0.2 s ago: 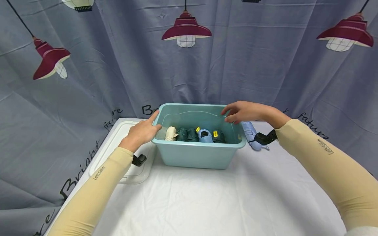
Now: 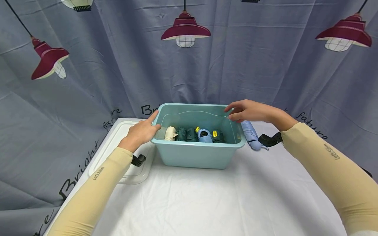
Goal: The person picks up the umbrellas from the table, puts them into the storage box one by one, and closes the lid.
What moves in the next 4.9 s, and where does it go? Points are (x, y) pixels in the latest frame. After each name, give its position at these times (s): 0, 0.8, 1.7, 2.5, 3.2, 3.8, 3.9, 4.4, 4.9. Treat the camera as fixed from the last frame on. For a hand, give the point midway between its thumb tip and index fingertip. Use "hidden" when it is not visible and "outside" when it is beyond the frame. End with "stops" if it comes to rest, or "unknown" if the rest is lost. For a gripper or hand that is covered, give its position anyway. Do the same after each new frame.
light blue folded umbrella: (250, 134) (250, 134) (250, 134) (250, 132) (250, 133) (250, 132) (250, 132) (252, 127) (251, 119)
right hand: (232, 115) (248, 112) (253, 120) (253, 127) (253, 127) (254, 125) (255, 124) (256, 119) (253, 109)

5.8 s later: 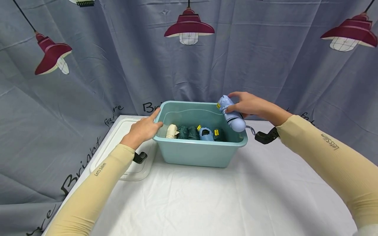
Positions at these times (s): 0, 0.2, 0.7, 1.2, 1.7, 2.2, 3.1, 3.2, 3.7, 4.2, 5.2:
light blue folded umbrella: (232, 113) (224, 114) (210, 121) (205, 126) (203, 129) (199, 131) stops
left hand: (165, 114) (165, 114) (165, 114) (165, 114) (165, 114) (166, 114) (165, 114) (165, 114) (165, 114) (165, 114) (149, 119)
right hand: (231, 104) (224, 106) (210, 116) (205, 124) (204, 129) (206, 133) (218, 116) (222, 115) (237, 116) stops

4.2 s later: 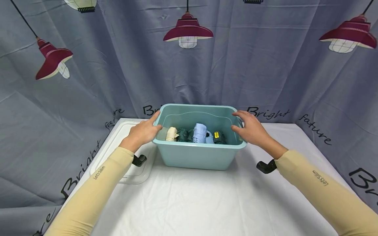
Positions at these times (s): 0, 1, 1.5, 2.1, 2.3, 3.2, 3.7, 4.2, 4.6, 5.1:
white box lid with gray handle: (126, 151) (126, 151) (126, 151) (126, 151) (126, 151) (133, 149) (132, 143) (129, 130) (127, 119) (139, 109)
left hand: (164, 117) (149, 122) (140, 132) (136, 139) (135, 140) (138, 143) (135, 137) (131, 123) (129, 112) (139, 101)

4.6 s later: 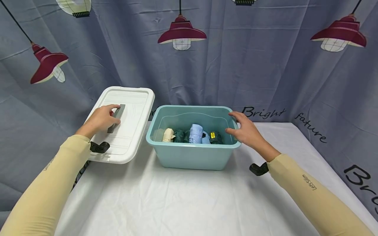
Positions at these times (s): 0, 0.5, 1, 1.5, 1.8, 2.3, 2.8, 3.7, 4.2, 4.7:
white box lid with gray handle: (117, 119) (126, 109) (145, 110) (162, 111) (172, 112) (183, 114) (190, 116) stops
left hand: (125, 114) (134, 103) (153, 104) (171, 106) (180, 107) (191, 109) (198, 112) (186, 126) (168, 150) (168, 143)
right hand: (232, 121) (233, 121) (233, 121) (234, 120) (234, 120) (238, 115) (241, 113) (237, 116) (235, 118) (238, 122)

